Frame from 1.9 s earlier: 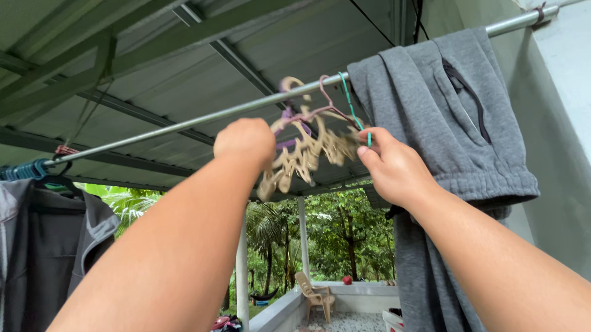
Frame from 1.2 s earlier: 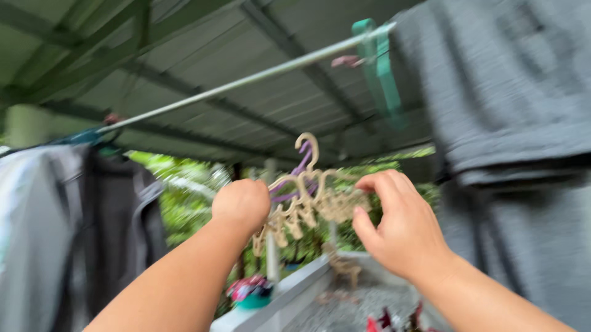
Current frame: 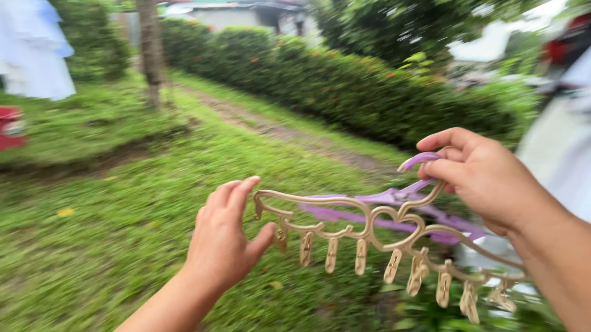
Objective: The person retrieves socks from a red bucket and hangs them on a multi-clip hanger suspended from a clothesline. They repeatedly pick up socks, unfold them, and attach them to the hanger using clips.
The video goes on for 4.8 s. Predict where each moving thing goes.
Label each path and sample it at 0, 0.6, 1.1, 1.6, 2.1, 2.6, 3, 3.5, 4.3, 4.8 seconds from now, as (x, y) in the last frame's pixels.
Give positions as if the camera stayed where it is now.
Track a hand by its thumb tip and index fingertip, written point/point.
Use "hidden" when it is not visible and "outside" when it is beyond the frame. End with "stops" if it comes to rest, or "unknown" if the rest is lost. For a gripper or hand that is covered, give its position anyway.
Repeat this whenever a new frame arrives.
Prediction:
beige multi-clip hanger: (394, 232) (354, 278) (201, 312) outside outside outside outside outside outside outside
purple plastic hanger: (390, 208) (341, 266) (191, 301) outside outside outside outside outside outside outside
left hand: (273, 225)/(256, 176) outside outside outside outside outside outside outside outside outside
right hand: (428, 166)/(421, 151) (365, 213)/(351, 200) (202, 235)/(191, 229) (45, 298)/(34, 291) outside outside outside outside outside outside

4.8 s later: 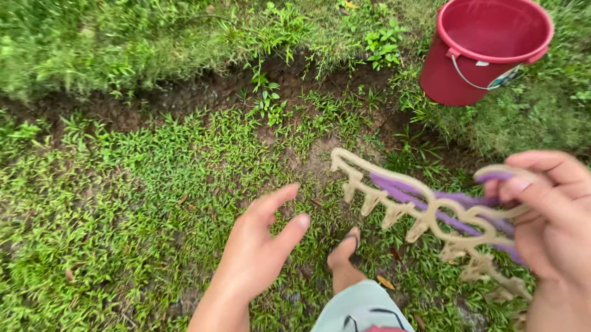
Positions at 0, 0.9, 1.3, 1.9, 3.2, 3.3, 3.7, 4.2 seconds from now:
beige multi-clip hanger: (457, 223) (534, 35) outside (576, 36) (499, 200) (496, 186) (534, 174) outside
purple plastic hanger: (448, 207) (528, 31) outside outside (528, 197) (526, 183) (590, 162) hidden
left hand: (305, 218)/(293, 184) outside outside (573, 10)/outside (527, 192)/(495, 196) (517, 175)/(502, 184) (582, 147)/(569, 164) outside
right hand: (519, 186)/(520, 174) outside outside outside (548, 231)/(570, 247) (563, 232)/(580, 252) (487, 189)/(525, 225) outside

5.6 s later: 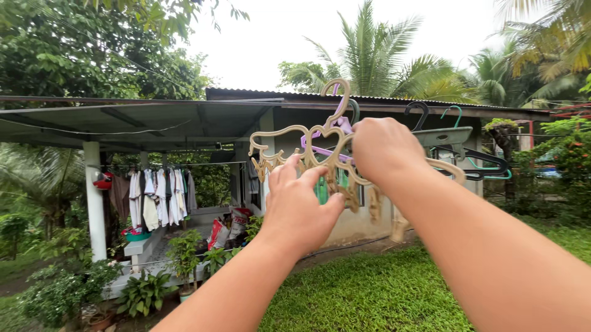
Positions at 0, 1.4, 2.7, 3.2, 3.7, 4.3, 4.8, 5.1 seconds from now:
beige multi-clip hanger: (325, 149) (207, 180) hidden hidden hidden hidden hidden hidden
purple plastic hanger: (332, 136) (411, 159) hidden hidden hidden hidden hidden hidden
left hand: (341, 200)/(324, 167) (259, 312)/(250, 280) unknown
right hand: (367, 149)/(359, 145) (255, 165)/(251, 160) unknown

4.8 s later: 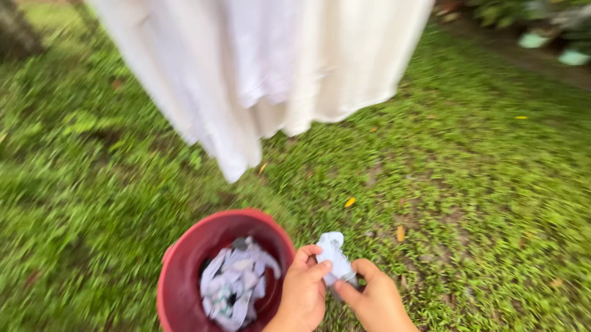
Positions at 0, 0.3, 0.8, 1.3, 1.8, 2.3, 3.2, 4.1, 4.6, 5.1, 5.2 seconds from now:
gray and white sock: (334, 259) (416, 280) (524, 300) (480, 263) (355, 278) (273, 267) (281, 301) (334, 318) (457, 258) (549, 281) (569, 280)
gray and white sock: (241, 244) (241, 244) (241, 244) (241, 244) (241, 244) (241, 244) (238, 247) (342, 331) (527, 296) outside outside
left hand: (327, 262)/(319, 248) (408, 298)/(410, 259) (520, 298)/(522, 283) (417, 268)/(419, 257) (291, 280)/(308, 283) (202, 286)/(206, 282) (240, 252)/(243, 254) (340, 302)/(349, 282) (435, 294)/(431, 272) (492, 298)/(483, 254) (546, 291)/(515, 211)
right hand: (337, 289)/(350, 272) (429, 266)/(425, 248) (559, 277)/(549, 269) (557, 238)/(533, 234) (372, 249)/(355, 252) (300, 266)/(288, 266) (294, 298)/(288, 299) (352, 313)/(339, 308) (579, 232)/(538, 212) outside outside

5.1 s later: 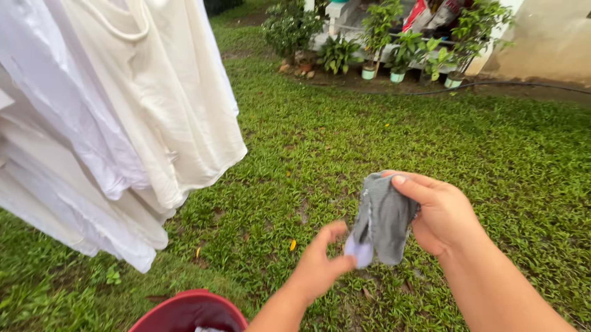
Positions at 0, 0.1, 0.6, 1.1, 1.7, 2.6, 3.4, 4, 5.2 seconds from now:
gray and white sock: (366, 226) (371, 220) (371, 232) (375, 234) (394, 232) (522, 52) (476, 40) (495, 50) (516, 43)
gray and white sock: (391, 219) (392, 216) (404, 229) (412, 238) (417, 236) outside (524, 30) (557, 34) (572, 26)
left hand: (355, 256)/(346, 229) (363, 233)/(342, 191) (400, 214)/(385, 195) (404, 221)/(391, 208) (424, 203)/(415, 197) outside outside outside outside
right hand: (400, 179)/(384, 176) (396, 179)/(382, 176) (405, 190)/(398, 186) (418, 200)/(414, 196) (443, 214)/(441, 206) outside outside outside outside

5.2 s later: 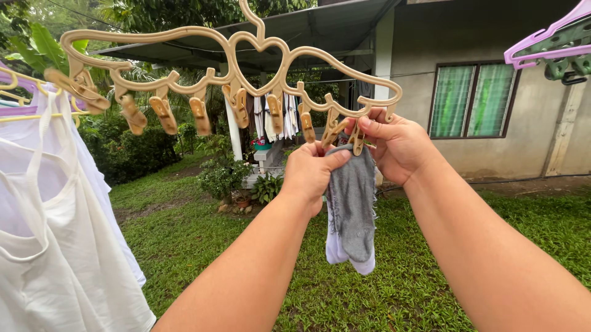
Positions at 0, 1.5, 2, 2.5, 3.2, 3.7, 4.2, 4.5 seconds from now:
left hand: (347, 153)/(337, 152) outside/(176, 301) outside outside outside outside outside outside
right hand: (365, 120)/(358, 118) (197, 327)/(197, 293) outside outside outside outside outside outside

